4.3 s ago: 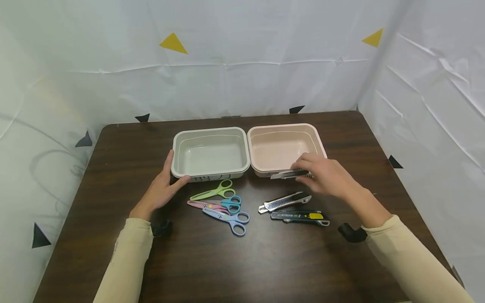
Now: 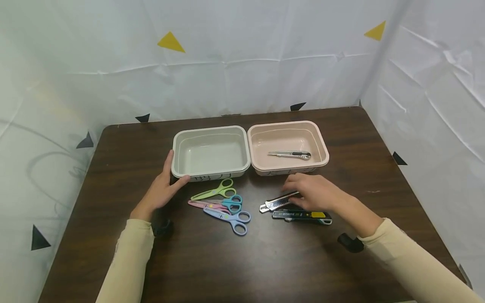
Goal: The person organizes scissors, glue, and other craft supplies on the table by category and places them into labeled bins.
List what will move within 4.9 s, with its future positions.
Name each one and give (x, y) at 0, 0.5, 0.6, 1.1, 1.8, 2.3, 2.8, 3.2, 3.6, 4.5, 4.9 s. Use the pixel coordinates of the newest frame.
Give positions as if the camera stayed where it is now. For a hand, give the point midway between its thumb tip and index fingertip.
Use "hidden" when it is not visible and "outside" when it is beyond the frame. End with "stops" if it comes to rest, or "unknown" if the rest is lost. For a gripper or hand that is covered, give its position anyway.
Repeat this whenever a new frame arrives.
wide silver and black utility knife: (285, 200) (285, 201) (285, 201) (285, 202) (285, 202) (285, 201) (284, 202) (283, 197) (281, 196) (284, 178) (288, 158)
right hand: (285, 196) (288, 197) (288, 198) (287, 198) (287, 198) (287, 199) (287, 198) (286, 193) (285, 192) (287, 175) (290, 158)

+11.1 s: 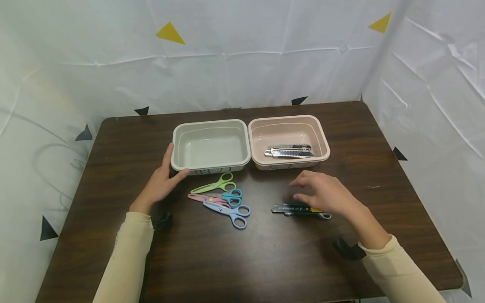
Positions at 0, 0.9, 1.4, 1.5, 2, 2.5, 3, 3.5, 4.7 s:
black and yellow utility knife: (301, 210) (300, 209) (300, 209) (300, 209) (300, 209) (301, 208) (301, 208) (299, 205) (294, 174)
right hand: (292, 191) (298, 207) (300, 209) (300, 209) (300, 208) (299, 209) (299, 208) (299, 205) (291, 176)

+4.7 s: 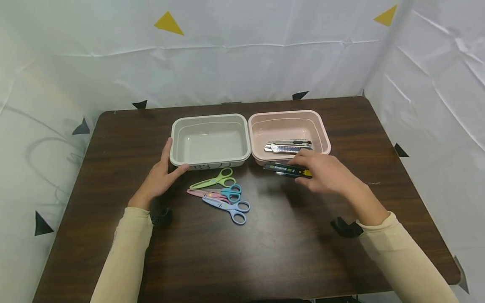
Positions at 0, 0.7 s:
black and yellow utility knife: (295, 171) (295, 141)
right hand: (292, 172) (291, 145)

